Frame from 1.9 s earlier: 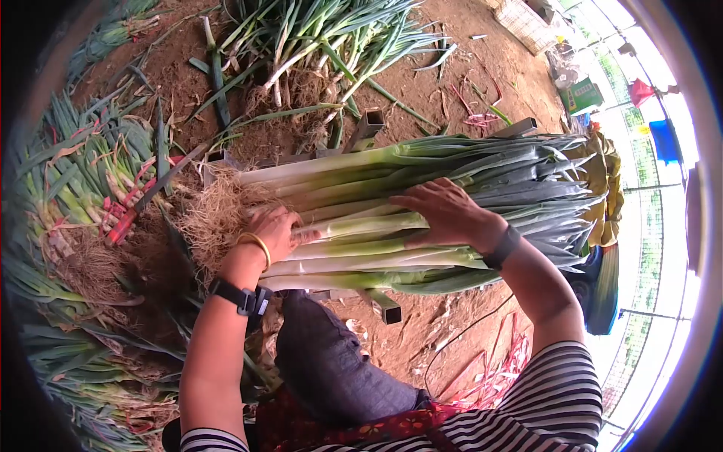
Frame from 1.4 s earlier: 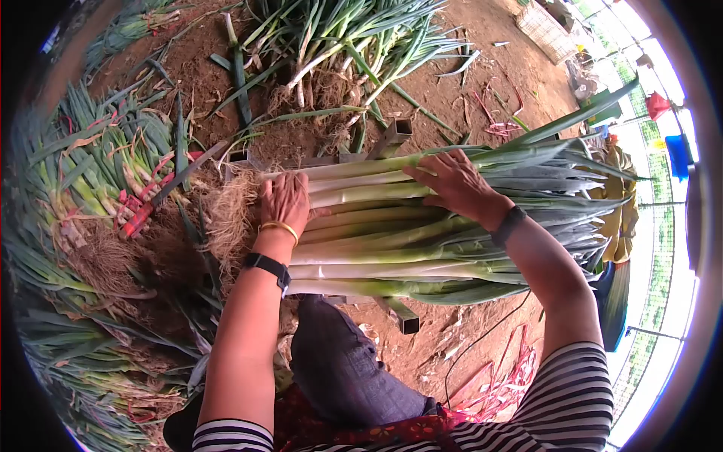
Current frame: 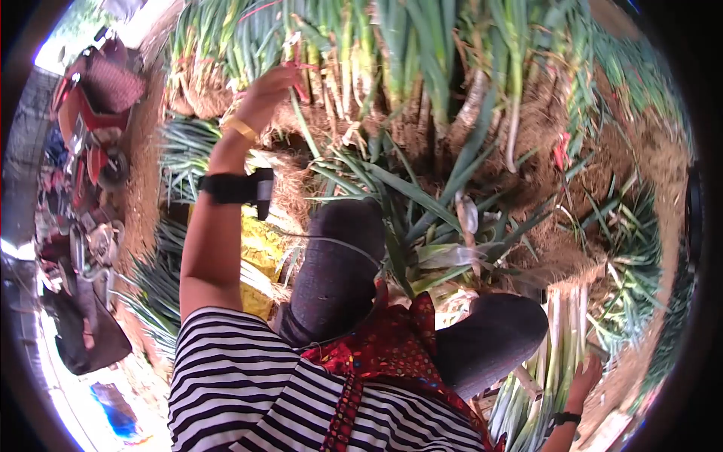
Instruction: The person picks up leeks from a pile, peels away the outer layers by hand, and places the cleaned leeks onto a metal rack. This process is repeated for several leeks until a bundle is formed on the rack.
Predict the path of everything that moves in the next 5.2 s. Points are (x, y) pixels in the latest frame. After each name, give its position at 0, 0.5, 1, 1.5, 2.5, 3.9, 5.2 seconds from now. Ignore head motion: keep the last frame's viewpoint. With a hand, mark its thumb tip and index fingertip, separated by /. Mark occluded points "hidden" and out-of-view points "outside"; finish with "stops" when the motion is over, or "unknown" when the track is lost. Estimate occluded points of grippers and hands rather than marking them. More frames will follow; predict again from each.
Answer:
thick leek with bushy roots: hidden hidden hidden (229, 200) (139, 179) (583, 390) (578, 407)
left hand: (288, 88)/(297, 68) (278, 207)/(282, 211) (262, 192)/(261, 194) (266, 205)/(262, 206) (146, 170)/(150, 158) (584, 334)/(598, 347) (583, 329)/(588, 341)
right hand: (580, 368)/(592, 354) (556, 326)/(561, 317) (538, 317)/(544, 308) (528, 315)/(530, 311) (546, 314)/(549, 299) (560, 428)/(585, 410) (579, 441)/(585, 437)

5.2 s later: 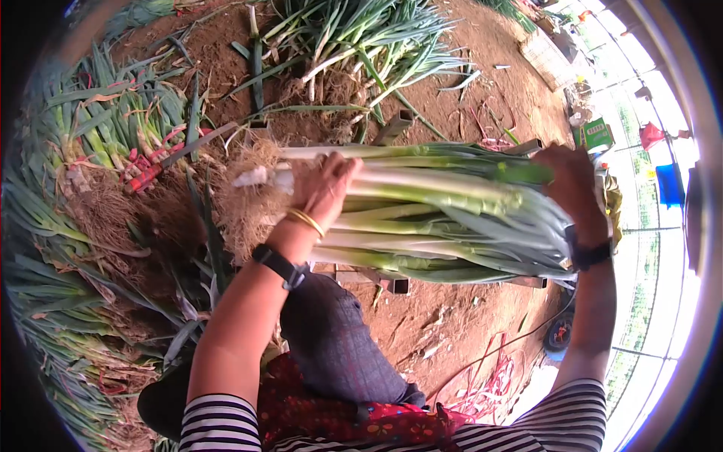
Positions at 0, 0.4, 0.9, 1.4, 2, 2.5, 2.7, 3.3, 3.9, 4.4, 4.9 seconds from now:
thick leek with bushy roots: (469, 192) (438, 186) (412, 185) (387, 184) hidden hidden hidden hidden hidden hidden hidden
long white-stemmed leek: (169, 436) (169, 436) (169, 436) (169, 436) (169, 436) (169, 436) (169, 436) (169, 436) (167, 440) (168, 450) outside
left hand: (329, 178)/(353, 165) (311, 201)/(332, 179) (284, 190)/(293, 179) (290, 188)/(289, 189) unknown
right hand: (544, 176)/(542, 164) (466, 203)/(455, 167) (421, 206)/(404, 181) (418, 206)/(402, 185) (354, 238)/(334, 219) (233, 367)/(221, 344) (230, 352)/(221, 322) (221, 335)/(211, 315) (214, 345)/(207, 323) (229, 351)/(218, 328) (261, 402)/(252, 382)

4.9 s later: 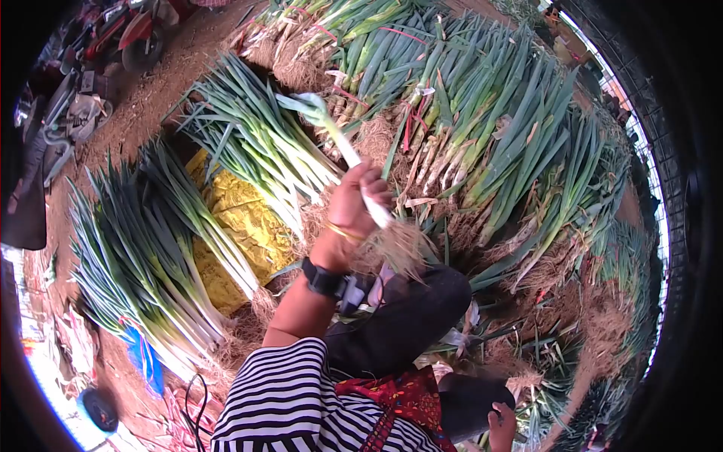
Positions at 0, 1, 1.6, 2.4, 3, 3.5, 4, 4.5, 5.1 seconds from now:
long white-stemmed leek: (336, 136) outside outside (503, 451) (503, 449) (493, 449) (492, 448) (487, 445) (493, 447)
left hand: (368, 159)/(365, 173) (544, 420)/(552, 421) (495, 405)/(504, 401) (488, 412)/(493, 411) (490, 411)/(494, 409) (487, 399)/(500, 397) (493, 403)/(498, 402) (490, 397)/(490, 396) (502, 390)/(503, 389)
right hand: (495, 412)/(498, 404) outside outside outside outside outside outside outside outside

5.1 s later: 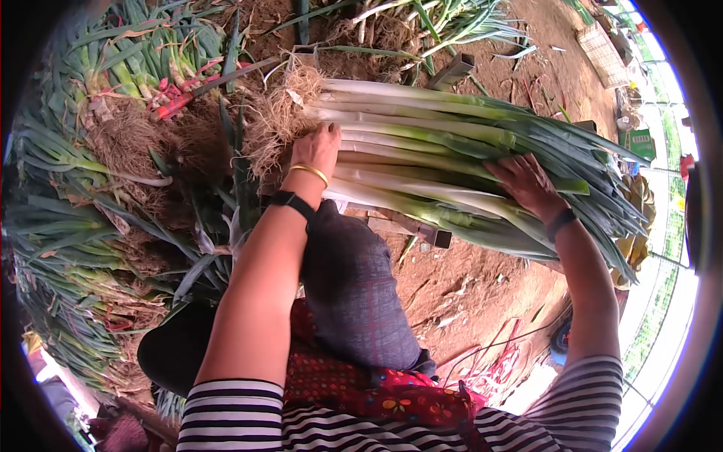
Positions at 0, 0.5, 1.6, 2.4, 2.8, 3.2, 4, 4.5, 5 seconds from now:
leek with curved white stem: (90, 166) (90, 166) (90, 166) (85, 160) (63, 261) (84, 218) (497, 214) (483, 188) (475, 182)
left hand: (326, 139)/(329, 131) (321, 139)/(323, 135) (123, 272)/(114, 261) (81, 291)/(83, 276) (94, 270)/(91, 251) (259, 384)/(189, 355) (353, 172)/(367, 161) (343, 168)/(357, 148) (348, 154)/(342, 155)
right hand: (505, 186)/(489, 163) (533, 194)/(520, 172) (238, 276)/(193, 255) (170, 200)/(169, 177) (150, 337)/(151, 305) unknown

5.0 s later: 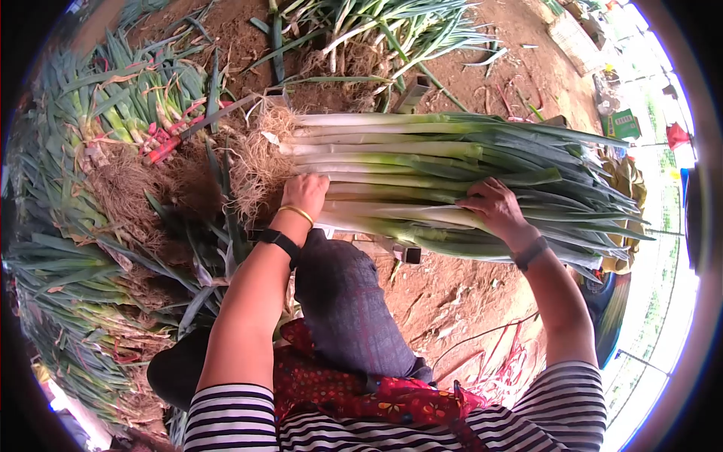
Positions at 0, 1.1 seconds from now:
left hand: (324, 185)/(319, 186) (266, 438)/(264, 421)
right hand: (470, 207)/(462, 203) (423, 367)/(415, 352)

